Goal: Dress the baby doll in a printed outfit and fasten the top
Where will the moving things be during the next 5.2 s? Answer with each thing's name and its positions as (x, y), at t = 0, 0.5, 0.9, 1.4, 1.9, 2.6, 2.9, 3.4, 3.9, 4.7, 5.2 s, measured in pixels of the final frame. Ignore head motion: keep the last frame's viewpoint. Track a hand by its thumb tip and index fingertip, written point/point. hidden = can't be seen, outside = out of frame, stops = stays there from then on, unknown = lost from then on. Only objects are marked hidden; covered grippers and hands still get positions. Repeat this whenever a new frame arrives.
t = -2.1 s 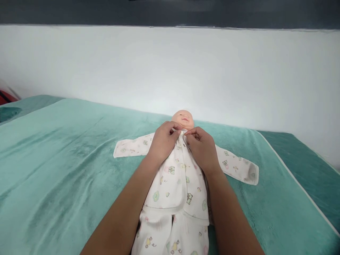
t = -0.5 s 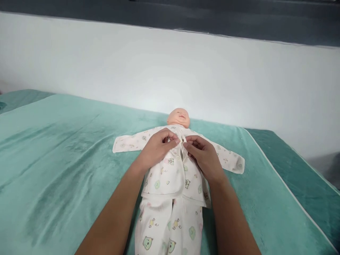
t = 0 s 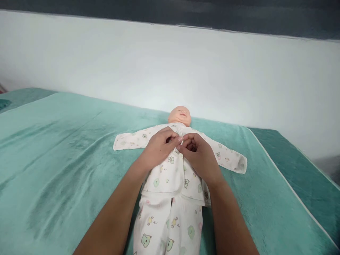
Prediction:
left hand: (182, 137)/(177, 146) (179, 141)/(178, 144) (179, 146)/(175, 153) (174, 160)/(171, 161) (176, 162)/(175, 162) (168, 151)/(167, 151) (171, 155)/(169, 154) (170, 153)/(168, 152) (182, 156)/(179, 156) (182, 158)/(176, 154) (184, 158)/(175, 154)
right hand: (178, 145)/(181, 141) (176, 150)/(181, 140) (181, 158)/(190, 163) (186, 158)/(190, 163) (180, 155)/(188, 167) (179, 168)/(186, 170) (179, 166)/(185, 170) (183, 166)/(185, 172) (188, 155)/(190, 159) (183, 152)/(185, 165) (181, 152)/(184, 165)

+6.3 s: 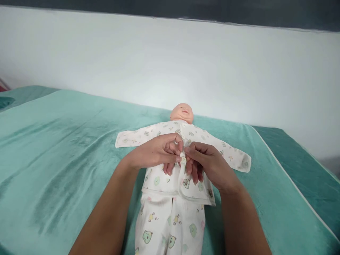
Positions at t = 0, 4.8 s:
left hand: (184, 159)/(180, 152) (178, 132)/(186, 127)

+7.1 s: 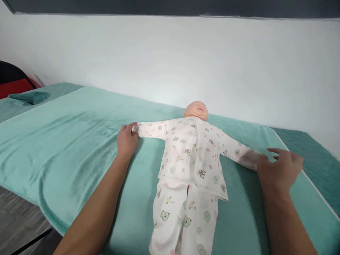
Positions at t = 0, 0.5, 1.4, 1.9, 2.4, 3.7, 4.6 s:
left hand: (134, 131)/(136, 123) (133, 128)/(133, 124) (135, 128)/(134, 121) (137, 130)/(135, 120) (138, 130)/(137, 121) (135, 133)/(133, 122) (128, 132)/(127, 125)
right hand: (263, 151)/(263, 146) (232, 145)/(233, 139) (230, 146)/(233, 139) (230, 146)/(233, 139) (230, 146)/(233, 139) (230, 146)/(232, 140) (237, 147)/(240, 141)

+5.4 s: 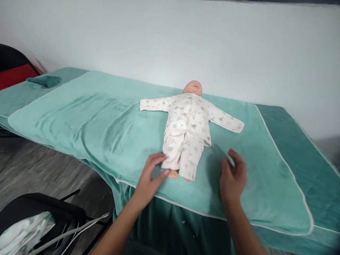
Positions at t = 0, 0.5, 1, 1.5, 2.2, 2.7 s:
left hand: (166, 168)/(167, 157) (172, 171)/(172, 165) (167, 172)/(166, 166) (165, 179)/(165, 171) (157, 165)/(157, 159) (175, 118)/(177, 121)
right hand: (225, 159)/(230, 152) (180, 171)/(179, 161) (178, 177)/(175, 177) (190, 182)/(193, 170) (197, 185)/(195, 182) (207, 120)/(201, 123)

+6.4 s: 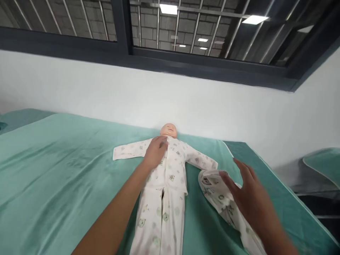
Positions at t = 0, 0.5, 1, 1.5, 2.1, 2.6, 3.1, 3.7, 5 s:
left hand: (169, 142)/(170, 138) (164, 143)/(171, 137) (164, 141)/(171, 140) (165, 142)/(169, 142) (166, 147)/(170, 146) (165, 148)/(169, 146) (165, 148)/(172, 146) (166, 150)/(171, 146) (168, 160)/(165, 160)
right hand: (219, 174)/(228, 163) (167, 142)/(172, 144) (173, 141)/(171, 139) (175, 137)/(173, 138) (174, 148)/(172, 149) (174, 148)/(168, 150) (173, 148)/(169, 143) (174, 147)/(172, 146) (174, 144)/(173, 145)

